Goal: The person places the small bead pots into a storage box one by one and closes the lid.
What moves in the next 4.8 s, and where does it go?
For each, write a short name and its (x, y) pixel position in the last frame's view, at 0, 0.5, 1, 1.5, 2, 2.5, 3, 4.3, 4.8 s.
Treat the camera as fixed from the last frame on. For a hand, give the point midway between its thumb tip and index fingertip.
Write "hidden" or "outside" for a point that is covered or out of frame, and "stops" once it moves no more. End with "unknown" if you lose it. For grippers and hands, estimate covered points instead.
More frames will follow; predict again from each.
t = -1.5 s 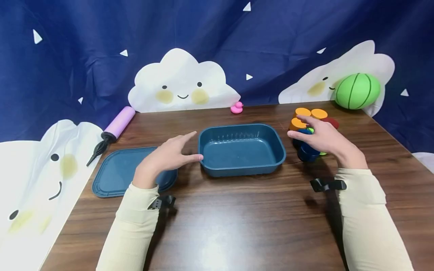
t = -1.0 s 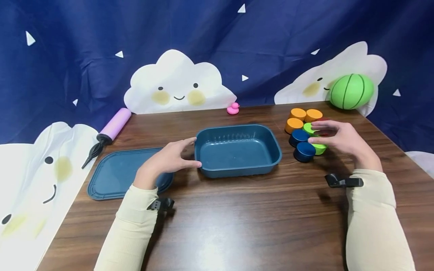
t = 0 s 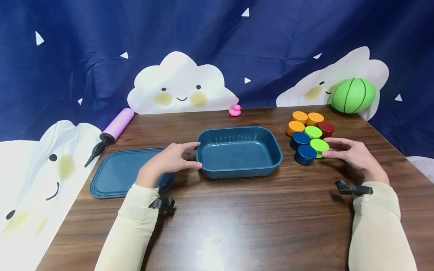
lime green bead pot: (319, 148) (319, 147) (320, 147) (326, 140) (305, 136) (283, 136) (261, 138) (230, 150) (221, 150)
right hand: (328, 146) (325, 146) (327, 145) (335, 138) (316, 132) (294, 131) (272, 134) (240, 147) (230, 148)

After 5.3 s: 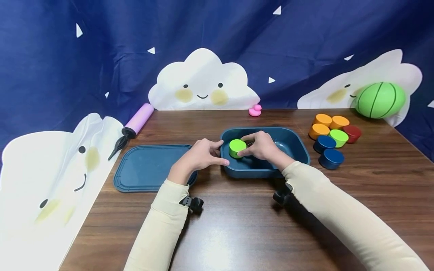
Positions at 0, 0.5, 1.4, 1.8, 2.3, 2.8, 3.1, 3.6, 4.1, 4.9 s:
right hand: (245, 146) (240, 145) (253, 138) (281, 136) (316, 135) (350, 139) (355, 142) (344, 150) (340, 153) (339, 155)

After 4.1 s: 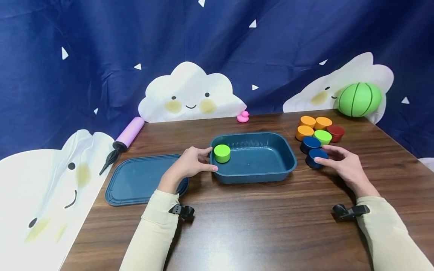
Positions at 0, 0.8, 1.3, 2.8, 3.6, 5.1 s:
blue bead pot: (317, 158) (316, 158) (315, 158) (306, 151) (285, 142) (252, 145)
right hand: (324, 152) (323, 154) (322, 154) (315, 147) (291, 139) (258, 143)

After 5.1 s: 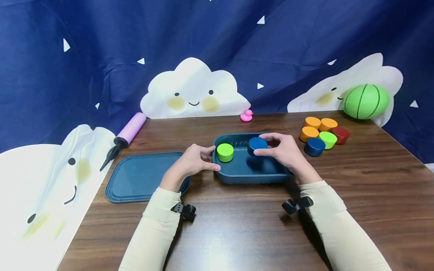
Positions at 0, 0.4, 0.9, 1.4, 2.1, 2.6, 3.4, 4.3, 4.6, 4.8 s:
blue bead pot: (258, 146) (249, 149) (244, 149) (243, 151) stops
right hand: (262, 143) (253, 145) (248, 145) (249, 147) (249, 149) (249, 150) (248, 149) (254, 143) (266, 133) (277, 129)

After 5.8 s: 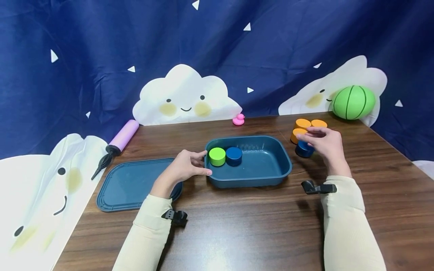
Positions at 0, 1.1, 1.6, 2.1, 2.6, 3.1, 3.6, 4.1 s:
blue bead pot: (304, 148) (304, 149) (305, 148) (305, 149) (307, 136) (269, 136) (231, 157) (220, 168)
right hand: (305, 133) (313, 140) (313, 143) (312, 143) (313, 132) (273, 133) (234, 155) (223, 166)

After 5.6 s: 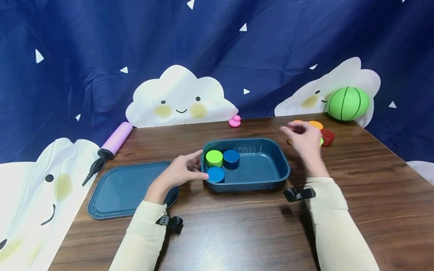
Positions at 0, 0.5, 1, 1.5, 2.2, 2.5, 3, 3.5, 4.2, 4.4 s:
lime green bead pot: (321, 141) (321, 141) (317, 142) (317, 142) (316, 142) (315, 142) (320, 139) (314, 129) (273, 138) (261, 149)
right hand: (289, 127) (322, 143) (321, 142) (321, 139) (321, 139) (322, 139) (326, 135) (321, 125) (279, 134) (267, 143)

